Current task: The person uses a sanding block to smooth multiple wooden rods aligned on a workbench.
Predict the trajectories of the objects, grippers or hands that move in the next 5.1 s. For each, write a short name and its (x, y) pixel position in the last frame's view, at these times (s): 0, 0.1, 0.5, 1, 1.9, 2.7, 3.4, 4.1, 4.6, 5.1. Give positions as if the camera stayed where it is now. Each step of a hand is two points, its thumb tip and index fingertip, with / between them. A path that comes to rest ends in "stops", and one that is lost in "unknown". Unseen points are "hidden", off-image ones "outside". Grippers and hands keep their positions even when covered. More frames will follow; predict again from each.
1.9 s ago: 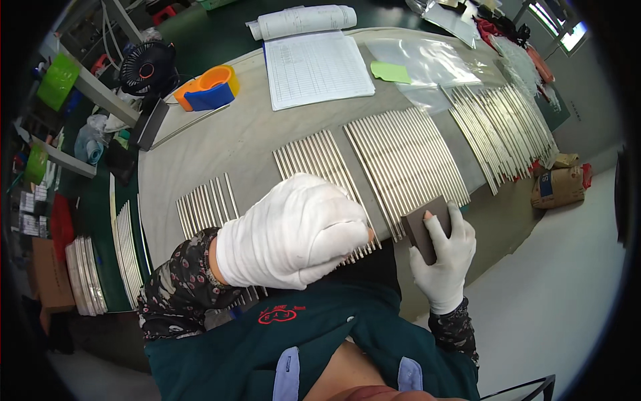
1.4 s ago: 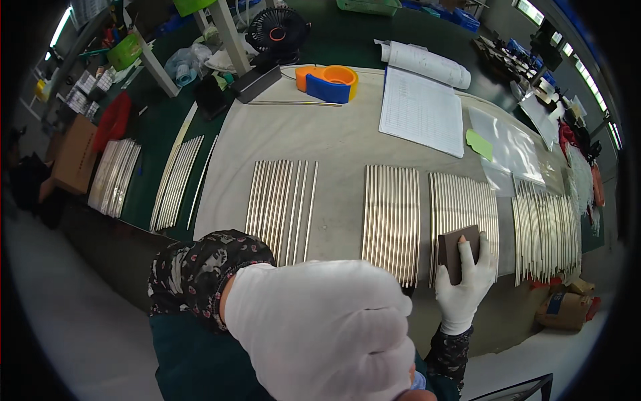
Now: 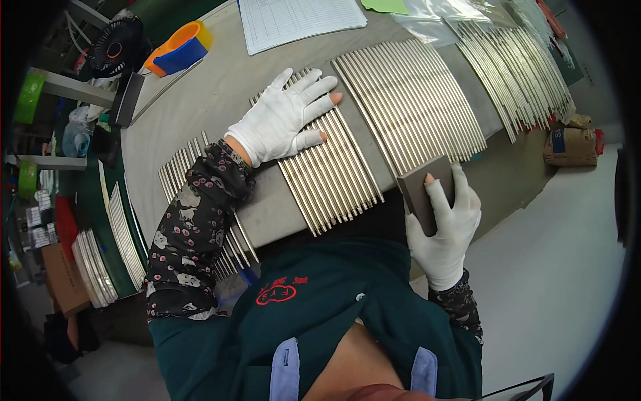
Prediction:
dark brown sanding block: (428, 192) (421, 196) (393, 180) (383, 161) (421, 199) (420, 175) (429, 162) (432, 183) (414, 192) (420, 206)
left hand: (327, 142)/(337, 93) (327, 142)/(338, 94) (326, 145)/(335, 98) (327, 144)/(336, 96) (328, 147)/(338, 100) (335, 137)/(342, 90) (338, 136)/(348, 92) (341, 132)/(347, 85) (331, 139)/(335, 92) (336, 140)/(342, 92)
right hand: (413, 218)/(428, 179) (408, 222)/(419, 183) (385, 205)/(388, 165) (376, 187)/(377, 147) (411, 228)/(413, 188) (410, 203)/(416, 161) (420, 188)/(426, 148) (422, 207)/(432, 168) (405, 220)/(412, 178) (410, 232)/(416, 190)

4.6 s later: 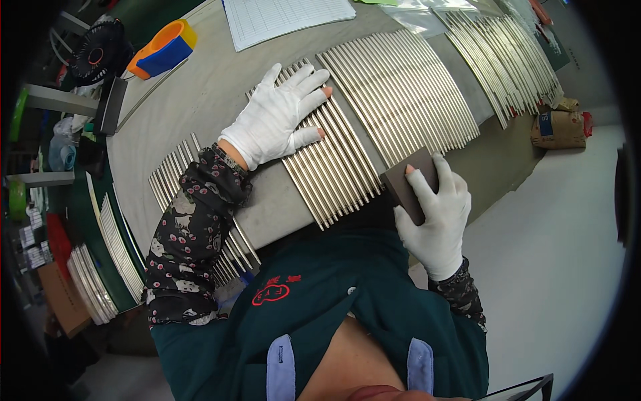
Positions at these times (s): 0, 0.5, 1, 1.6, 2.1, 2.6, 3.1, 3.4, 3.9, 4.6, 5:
dark brown sanding block: (412, 183) (419, 197) (388, 146) (428, 200) (407, 191) (385, 164) (415, 208) (406, 195) (385, 171) (382, 172) (370, 151)
right hand: (403, 212)/(409, 170) (410, 223)/(414, 182) (380, 170)/(382, 133) (414, 228)/(422, 190) (399, 219)/(404, 177) (379, 188)/(381, 150) (405, 232)/(408, 194) (396, 222)/(401, 184) (380, 198)/(380, 158) (377, 197)/(378, 159) (366, 179)/(364, 137)

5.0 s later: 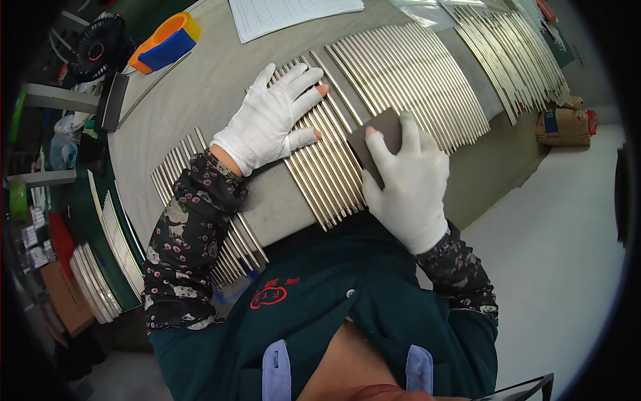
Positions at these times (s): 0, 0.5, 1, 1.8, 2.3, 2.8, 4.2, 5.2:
dark brown sanding block: (378, 145) (410, 191) (380, 163) (440, 196) (432, 192) (430, 191) (422, 197) (417, 197)
left hand: (319, 135)/(320, 85) (326, 145)/(334, 93) (317, 149)/(322, 101) (339, 148)/(342, 98) (359, 143)/(371, 88) (319, 146)/(333, 95) (329, 145)/(337, 93) (328, 144)/(337, 94)
right hand: (374, 174)/(372, 131) (403, 221)/(406, 180) (375, 190)/(373, 150) (429, 222)/(441, 182) (421, 219)/(432, 178) (419, 217)/(428, 177) (408, 225)/(413, 185) (408, 221)/(410, 182)

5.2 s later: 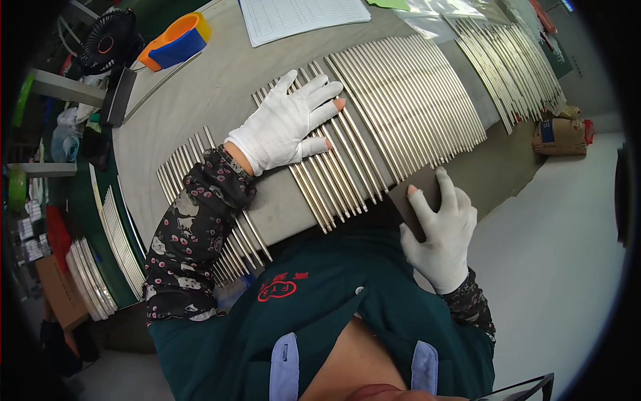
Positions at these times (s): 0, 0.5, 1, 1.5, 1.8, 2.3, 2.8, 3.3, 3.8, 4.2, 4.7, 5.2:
dark brown sanding block: (418, 202) (389, 165) (390, 168) (415, 203) (404, 196) (384, 165) (407, 204) (400, 201) (390, 196) (391, 194) (375, 150) (407, 204)
left hand: (333, 148)/(344, 99) (326, 151)/(336, 102) (324, 150)/(336, 102) (332, 155)/(345, 105) (327, 157)/(339, 107) (329, 157)/(338, 108) (325, 152)/(338, 105) (325, 156)/(336, 108) (330, 161)/(339, 110) (330, 154)/(340, 106) (341, 153)/(348, 101) (331, 153)/(340, 103)
right hand: (408, 225)/(412, 187) (382, 190)/(384, 150) (386, 197)/(387, 160) (405, 231)/(412, 192) (392, 221)/(397, 181) (378, 193)/(379, 154) (398, 230)/(404, 192) (389, 227)/(396, 189) (380, 212)/(383, 175) (379, 212)/(383, 173) (372, 182)/(373, 145) (396, 232)/(403, 191)

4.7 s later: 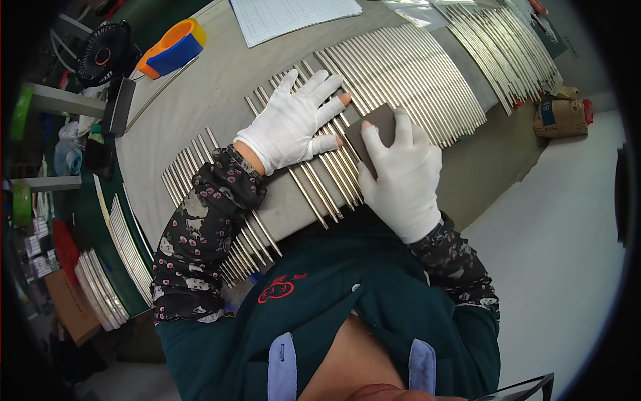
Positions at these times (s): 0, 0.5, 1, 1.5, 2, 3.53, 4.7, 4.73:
dark brown sanding block: (375, 139) (411, 190) (380, 160) (380, 163) (369, 150) (387, 184) (379, 175) (372, 165)
bunch of shiny thin rods: (319, 145) (316, 146) (315, 149) (314, 148) (311, 150) hidden (306, 152) (305, 153)
left hand: (342, 146)/(344, 95) (332, 147)/(336, 98) (326, 152)/(331, 102) (327, 155)/(332, 103) (322, 161)/(325, 106) unknown
right hand: (374, 172)/(373, 135) (402, 219)/(406, 177) (378, 193)/(377, 152) (378, 193)/(375, 153) (368, 181)/(366, 142) (382, 209)/(379, 170) (376, 200)/(373, 160) (370, 192)/(367, 152)

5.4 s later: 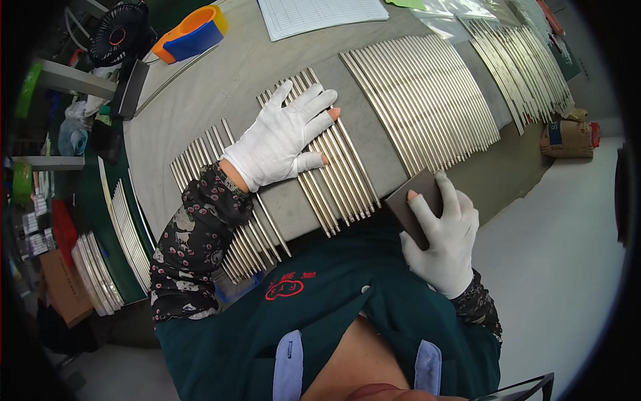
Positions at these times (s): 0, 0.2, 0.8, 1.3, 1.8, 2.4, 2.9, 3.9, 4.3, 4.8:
dark brown sanding block: (416, 207) (415, 197) (380, 150) (466, 180) (473, 195) (458, 196) (451, 201) (399, 154) (422, 201) (407, 173)
bunch of shiny thin rods: (320, 153) (326, 156) (323, 160) (330, 158) (323, 161) (318, 159) (330, 155) (335, 151) stops
left hand: (330, 165)/(336, 109) (333, 156)/(340, 94) (338, 147)/(336, 91) (340, 140)/(344, 86) (355, 157)/(353, 112) (370, 140)/(380, 87) (336, 155)/(353, 105) (344, 151)/(360, 105) (343, 150)/(355, 106) (347, 153)/(358, 108)
right hand: (408, 239)/(409, 198) (407, 228)/(411, 187) (372, 174)/(375, 136) (451, 202)/(469, 164) (458, 212)/(477, 181) (443, 216)/(461, 182) (433, 221)/(451, 186) (390, 178)/(396, 139) (410, 226)/(419, 190) (398, 197)/(404, 158)

